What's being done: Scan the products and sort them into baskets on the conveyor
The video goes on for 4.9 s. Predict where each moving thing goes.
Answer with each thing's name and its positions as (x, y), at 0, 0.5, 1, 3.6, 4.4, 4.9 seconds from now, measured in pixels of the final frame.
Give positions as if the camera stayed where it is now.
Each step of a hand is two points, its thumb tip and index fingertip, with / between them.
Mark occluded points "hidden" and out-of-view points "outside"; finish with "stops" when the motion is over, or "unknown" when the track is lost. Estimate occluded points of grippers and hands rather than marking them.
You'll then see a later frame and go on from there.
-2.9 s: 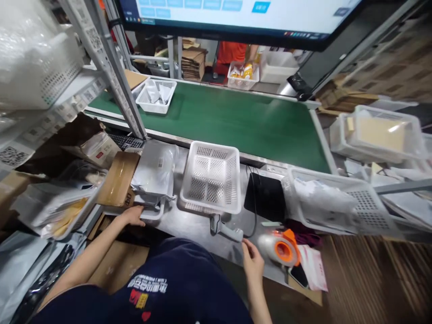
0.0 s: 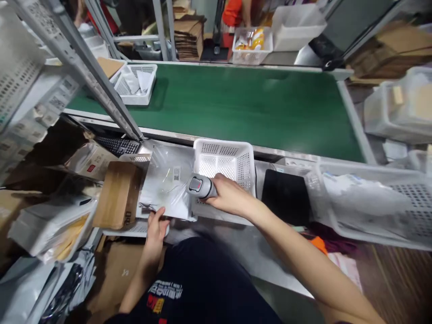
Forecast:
gray handheld barcode scanner: (202, 187) (254, 207) (318, 244) (283, 237) (308, 217) (301, 227)
flat light gray product in clear bag: (167, 181) (201, 173) (233, 173) (233, 186) hidden hidden
bulky dark gray bagged product: hidden (149, 187) (149, 187) (184, 197) (228, 176) (265, 231)
small brown cardboard box: (119, 194) (119, 194) (119, 194) (119, 194) (119, 194) (156, 182)
left hand: (165, 207)/(159, 208) (195, 211)/(184, 210) (219, 203)/(210, 200) (175, 209)/(181, 207) (228, 209)/(220, 201) (166, 184)/(152, 175)
right hand: (203, 198)/(205, 191) (266, 225)/(263, 215) (306, 253)/(308, 242) (277, 248)/(275, 238) (288, 227)/(292, 216) unknown

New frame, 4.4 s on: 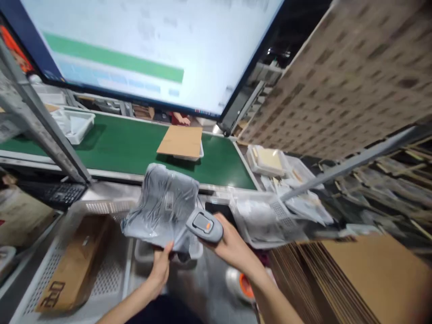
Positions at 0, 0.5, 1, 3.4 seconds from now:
gray handheld barcode scanner: (205, 226) (206, 232) (207, 237) (201, 281)
bulky dark gray bagged product: (164, 207) (171, 250) stops
small brown cardboard box: (76, 262) (94, 237) (88, 253) hidden
left hand: (172, 242)/(167, 237) (111, 227)/(95, 220) (95, 250)/(68, 239) unknown

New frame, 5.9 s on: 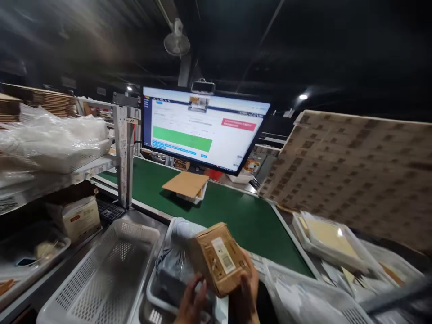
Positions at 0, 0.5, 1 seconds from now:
small brown cardboard box: (219, 258) (201, 258) (213, 264)
left hand: (209, 312)/(206, 272) (205, 284)/(202, 266) (215, 289)/(214, 275)
right hand: (235, 264)/(230, 245) (217, 244)/(206, 238) (241, 259)/(219, 246)

